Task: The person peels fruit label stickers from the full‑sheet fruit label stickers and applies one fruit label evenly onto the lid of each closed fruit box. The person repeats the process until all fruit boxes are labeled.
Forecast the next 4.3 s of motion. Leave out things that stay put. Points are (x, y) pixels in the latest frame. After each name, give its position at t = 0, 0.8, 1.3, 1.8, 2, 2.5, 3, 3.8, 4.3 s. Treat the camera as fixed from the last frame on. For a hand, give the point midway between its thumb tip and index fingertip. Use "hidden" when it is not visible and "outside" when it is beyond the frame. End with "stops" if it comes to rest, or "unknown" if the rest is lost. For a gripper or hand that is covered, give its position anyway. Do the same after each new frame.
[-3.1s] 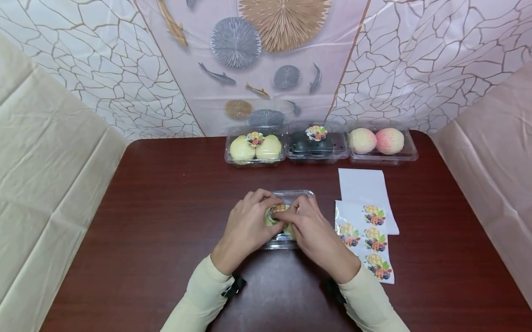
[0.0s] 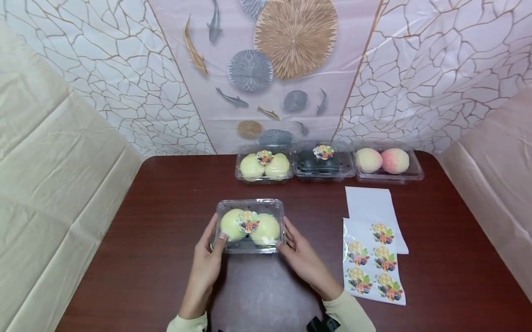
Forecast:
clear box of yellow-green fruit: (250, 226) (226, 214) (212, 204) (201, 189) (200, 182) (207, 172) (211, 168) stops
fruit label sticker: (249, 221) (223, 211) (209, 201) (198, 186) (198, 180) (203, 168) (208, 163) stops
left hand: (227, 223) (223, 219) (217, 210) (206, 194) (206, 188) (211, 177) (215, 170) (263, 166) (334, 186)
right hand: (285, 227) (260, 213) (254, 216) (277, 197) (282, 187) (282, 196) (286, 191) (382, 159) (403, 147)

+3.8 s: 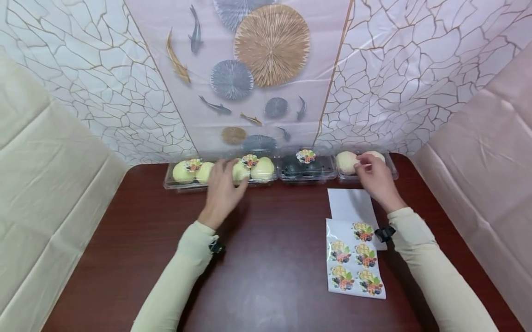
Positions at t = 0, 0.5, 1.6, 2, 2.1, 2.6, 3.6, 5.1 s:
clear box of peaches: (365, 165) (367, 164) (367, 167) (371, 178) (372, 182) (365, 201) (305, 216) (269, 223)
left hand: (248, 170) (316, 187) (354, 181) (356, 187) (358, 192) (354, 221) (281, 238) (265, 219)
right hand: (359, 161) (378, 149) (386, 154) (392, 165) (393, 168) (382, 184) (327, 213) (364, 226)

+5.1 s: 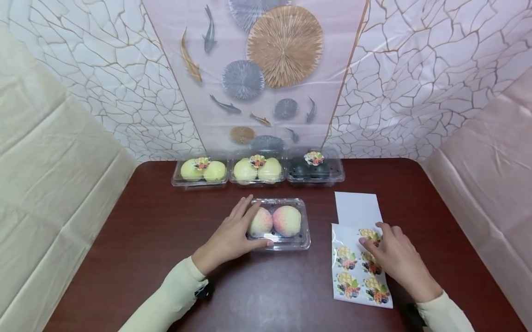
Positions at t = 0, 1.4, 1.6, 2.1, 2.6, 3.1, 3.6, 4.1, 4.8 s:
sheet of fruit label stickers: (360, 265) (353, 273) (344, 268) (299, 253) (287, 258) (290, 255) (295, 257) (299, 261) (309, 263)
fruit label sticker: (370, 237) (355, 238) (345, 234) (308, 233) (298, 237) (298, 230) (305, 233) (308, 239) (292, 228)
left hand: (272, 220) (281, 220) (302, 218) (307, 232) (296, 230) (294, 223) (303, 243) (303, 248) (286, 226)
right hand: (372, 231) (365, 228) (353, 226) (322, 228) (312, 247) (311, 246) (306, 247) (306, 253) (327, 247)

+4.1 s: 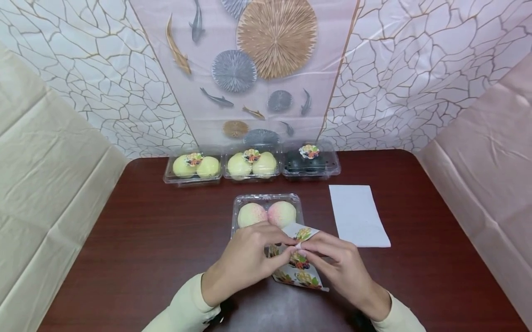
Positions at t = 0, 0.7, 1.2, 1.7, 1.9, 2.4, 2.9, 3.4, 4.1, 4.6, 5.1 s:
sheet of fruit label stickers: (295, 258) (305, 260) (338, 255) (340, 245) stops
fruit label sticker: (304, 236) (288, 225) (275, 208) (283, 219) (280, 223) (278, 230) (281, 228) (276, 221) (268, 213) (264, 209) (265, 209)
left hand: (299, 245) (282, 222) (265, 211) (279, 221) (281, 228) (288, 226) (286, 225) (283, 216) (276, 210) stops
right hand: (303, 250) (324, 243) (362, 231) (305, 232) (295, 227) (292, 231) (294, 228) (290, 219) (281, 212) stops

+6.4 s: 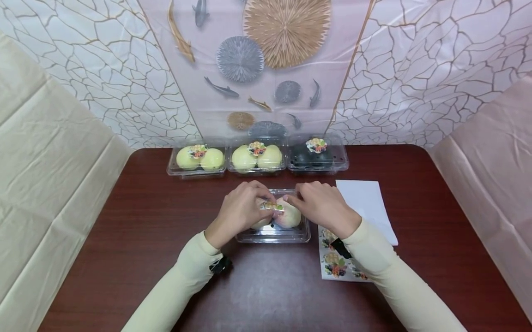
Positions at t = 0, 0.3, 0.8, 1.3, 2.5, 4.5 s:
fruit label sticker: (272, 207) (272, 207) (272, 207) (273, 211) (284, 210) hidden
left hand: (281, 208) (281, 207) (283, 208) (264, 196) (257, 214) (355, 250)
right hand: (299, 203) (296, 206) (298, 210) (308, 206) (318, 208) unknown

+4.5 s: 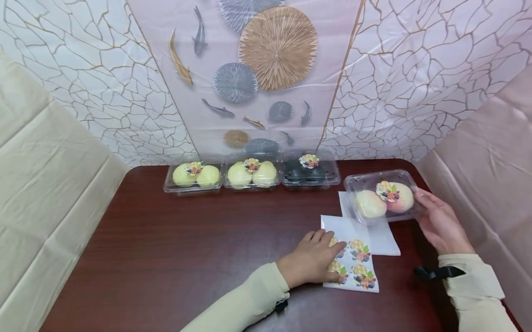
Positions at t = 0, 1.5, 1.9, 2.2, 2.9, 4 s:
sheet of fruit label stickers: (348, 253) (346, 259) (342, 260) (332, 259) (336, 254) hidden
blank white backing sheet: (372, 227) (372, 227) (373, 223) (369, 231) (356, 250) hidden
left hand: (349, 260) (345, 267) (342, 269) (335, 269) (337, 263) unknown

